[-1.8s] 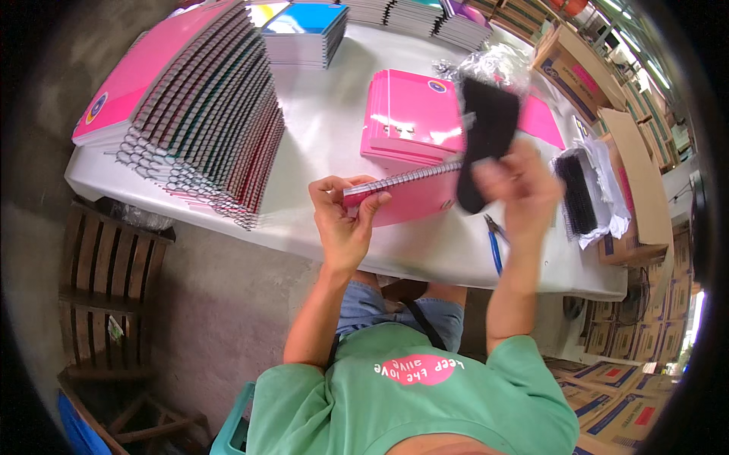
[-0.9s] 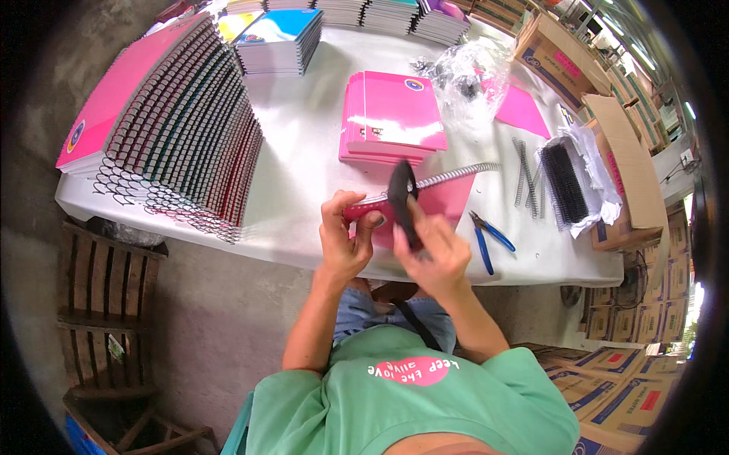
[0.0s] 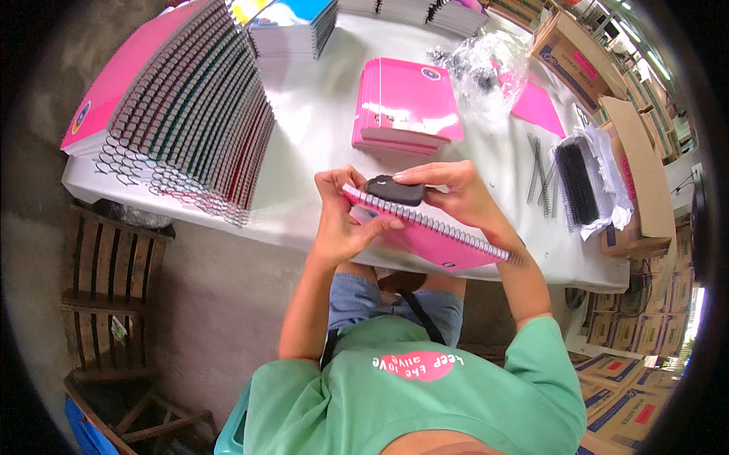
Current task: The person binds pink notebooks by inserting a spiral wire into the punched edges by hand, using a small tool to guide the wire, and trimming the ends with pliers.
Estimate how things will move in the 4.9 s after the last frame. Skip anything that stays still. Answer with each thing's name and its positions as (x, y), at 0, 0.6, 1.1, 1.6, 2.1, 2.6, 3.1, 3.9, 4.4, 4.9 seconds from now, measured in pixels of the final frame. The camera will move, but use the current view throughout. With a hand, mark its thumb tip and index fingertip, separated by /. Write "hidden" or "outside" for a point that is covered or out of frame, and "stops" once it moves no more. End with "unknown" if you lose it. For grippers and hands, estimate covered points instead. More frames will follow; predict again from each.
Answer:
black rubber guide tool: (394, 190) (455, 151) (516, 178) stops
blue-handled pliers: (503, 232) (503, 232) (496, 232) (464, 235) (439, 252) (518, 237) stops
pink notebook: (427, 234) (425, 234) (436, 177) (436, 171) (433, 173) (429, 170) hidden (110, 79) (132, 64) (132, 57)
black spiral wire: (435, 225) (435, 223) (456, 167) (448, 159) (448, 162) (433, 126) hidden (135, 58) (154, 63) (153, 59)
left hand: (405, 223)/(347, 184) (379, 208)/(348, 178) (404, 191)/(397, 171) (400, 198)/(408, 171) (385, 196)/(374, 167) (312, 183)/(261, 145) unknown
right hand: (423, 203)/(401, 181) (473, 168)/(461, 144) (486, 244)/(507, 223) (430, 253)/(444, 214) (427, 267)/(419, 226) (479, 215)/(504, 180) unknown

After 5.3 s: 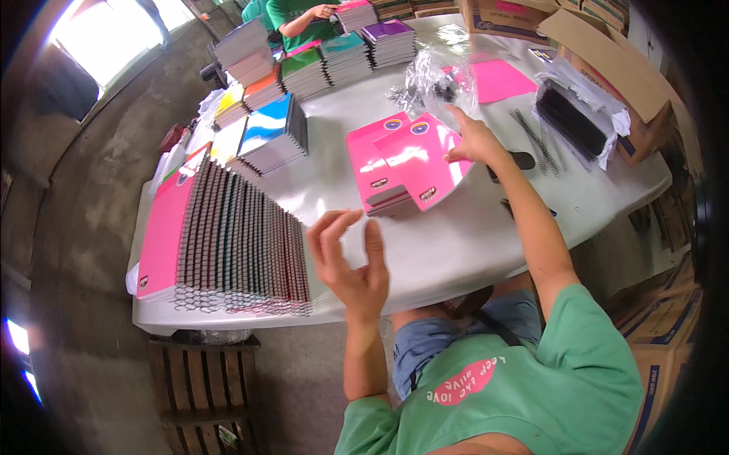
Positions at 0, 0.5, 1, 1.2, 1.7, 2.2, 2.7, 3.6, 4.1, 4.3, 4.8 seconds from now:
black rubber guide tool: (513, 163) (513, 163) (513, 163) (513, 163) (513, 163) (513, 163) (513, 163) (513, 163) (504, 153) (503, 219) (480, 210)
pink notebook: (426, 159) (433, 233) (405, 267) (414, 261) (414, 257) (413, 255) (414, 254) (415, 254) (413, 254) (411, 257) (406, 255)
black spiral wire: hidden hidden (535, 137) (529, 124) (501, 208) (507, 221) (504, 216) (508, 222) (513, 236) (503, 243) (506, 236)
left hand: (377, 225)/(358, 212) (454, 215)/(445, 212) (445, 252)/(426, 244) (458, 248)/(438, 242) (456, 239)/(436, 231) (457, 236)/(436, 225) (463, 231)/(437, 238) (466, 234)/(438, 239) (468, 248)/(439, 252) (465, 245)/(437, 252) (471, 248)/(436, 237)
right hand: (445, 160)/(446, 107) (498, 238)/(468, 194) (521, 130)/(518, 118) (536, 110)/(524, 96) (499, 210)/(486, 204) (493, 215)/(476, 206) (497, 210)/(492, 203) (497, 223)/(486, 216) (513, 166)/(497, 152) (500, 218)/(493, 229) (477, 218)/(468, 210)

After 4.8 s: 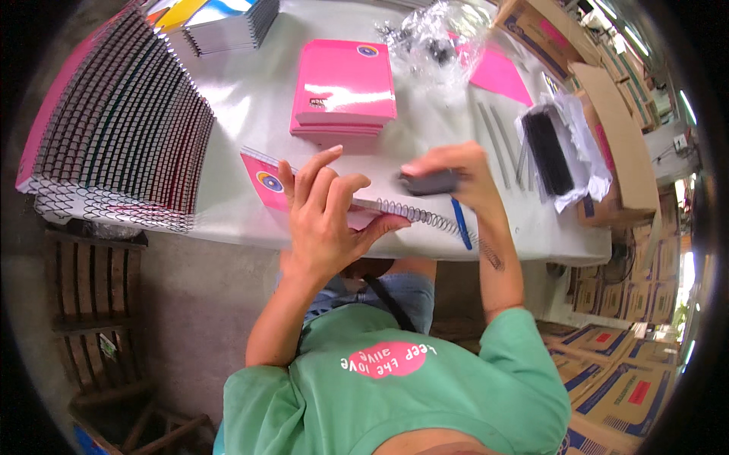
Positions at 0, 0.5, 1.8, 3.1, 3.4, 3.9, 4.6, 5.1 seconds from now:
black rubber guide tool: (431, 182) (442, 171) (379, 104) (470, 139) stops
blue-handled pliers: (462, 218) (462, 218) (462, 218) (359, 247) (360, 244) (468, 188) stops
pink notebook: (319, 193) (342, 201) (324, 198) (351, 167) (321, 156) (308, 162) (66, 87) (64, 97)
black spiral wire: (447, 224) (419, 206) (339, 172) (360, 145) (331, 142) (300, 99) (40, 93) (35, 114)
left hand: (400, 219)/(365, 189) (347, 199)/(291, 165) (305, 157)/(265, 149) (322, 197)/(309, 175) (304, 187)/(261, 168) (201, 183)/(190, 156) unknown
right hand: (420, 188)/(414, 175) (399, 173)/(381, 157) (384, 120)/(359, 94) (344, 269)/(336, 220) (349, 273)/(346, 214) (425, 166)/(452, 125) (109, 15)/outside outside

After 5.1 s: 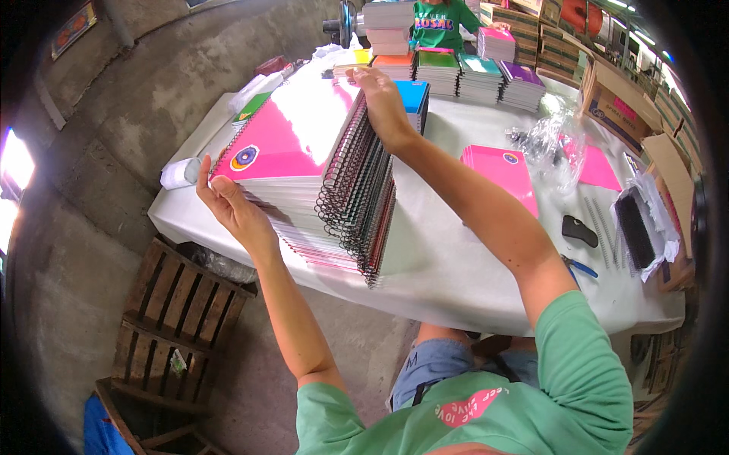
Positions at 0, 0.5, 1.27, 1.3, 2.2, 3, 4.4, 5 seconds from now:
black rubber guide tool: (580, 231) (580, 231) (580, 231) (580, 231) (580, 231) (580, 231) (577, 251) (541, 224)
pink notebook: (503, 176) (503, 176) (515, 202) (506, 220) (494, 282) (500, 263) (504, 257) (503, 254)
black spiral wire: hidden hidden hidden hidden (584, 197) (575, 263) (573, 277) (567, 269)
left hand: (211, 181)/(214, 156) (166, 293)/(149, 259) (536, 244)/(539, 208) (538, 244)/(544, 210) (525, 290)/(518, 265) (550, 274)/(527, 252) (542, 273)/(519, 252) (534, 265)/(506, 226)
right hand: (356, 73)/(349, 73) (452, 110)/(464, 90) (542, 209)/(543, 193) (540, 218)/(541, 204) (588, 209)/(582, 190) (571, 267)/(566, 253) (563, 263)/(560, 250) (545, 238)/(539, 233)

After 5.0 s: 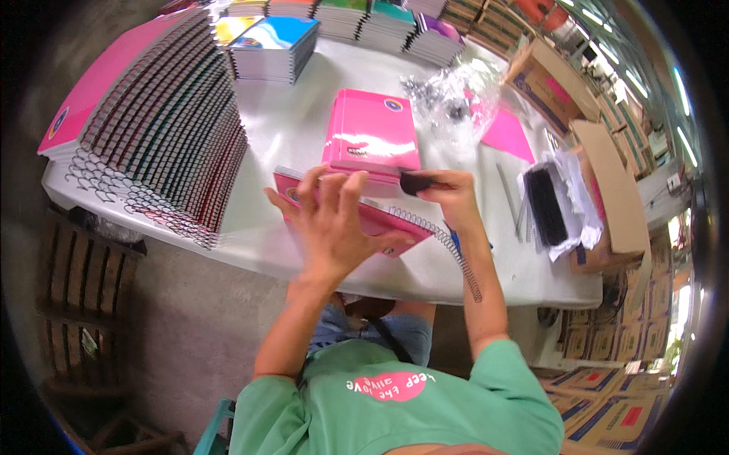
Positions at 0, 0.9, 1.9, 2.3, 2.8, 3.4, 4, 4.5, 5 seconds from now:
black rubber guide tool: (419, 182) (431, 191) (363, 186) (481, 190) stops
blue-handled pliers: (458, 239) (458, 239) (458, 239) (458, 239) (424, 252) (387, 282) (446, 264) (476, 254) (476, 254)
pink notebook: (353, 216) (397, 234) (401, 242) (384, 239) (400, 194) (399, 195) (399, 167) outside (110, 89)
black spiral wire: (447, 242) (447, 240) (412, 223) (392, 206) (400, 179) (395, 183) (392, 92) (292, 71) (209, 67)
left hand: (402, 231)/(360, 181) (409, 237)/(362, 206) (389, 229)/(327, 181) (343, 200)/(332, 198) (375, 221)/(373, 200) (369, 222)/(365, 201) (183, 200)/(135, 152) (35, 134)/(50, 116) (31, 158)/(56, 113)
right hand: (423, 199)/(415, 192) (422, 205)/(418, 195) (391, 200)/(367, 181) (470, 221)/(481, 198) (424, 273)/(424, 245) (398, 291)/(393, 250) (496, 175)/(492, 127) unknown

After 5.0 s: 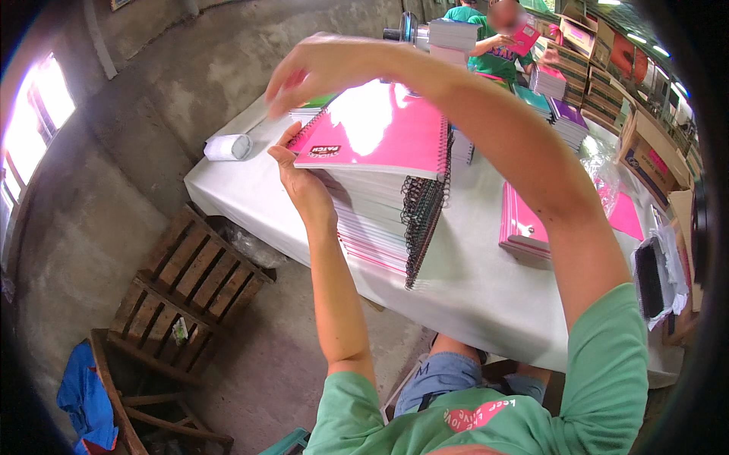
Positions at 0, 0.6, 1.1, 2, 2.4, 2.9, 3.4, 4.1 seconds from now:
pink notebook: (374, 131) (367, 120) (363, 110) stops
pink notebook: (526, 218) (526, 218) (526, 218) (544, 231) (538, 290) (526, 300) (525, 290) (527, 285)
black spiral wire: (442, 142) (408, 138) (399, 133) hidden hidden hidden hidden hidden
black spiral wire: hidden hidden hidden (622, 272) (622, 272) (619, 254) (601, 288) (590, 301)
left hand: (268, 148)/(292, 124) (289, 144)/(294, 123) (259, 166)/(261, 145) (574, 438)/(595, 404) (564, 298)/(564, 291) (558, 310)/(560, 300) (558, 296)/(556, 283) (563, 294)/(554, 280)
right hand: (287, 109)/(290, 98) (425, 79)/(418, 79) (451, 82)/(450, 78) (573, 247)/(578, 231) (600, 288)/(600, 269) (618, 253)/(628, 232) (599, 289)/(598, 281) (588, 303)/(586, 293)

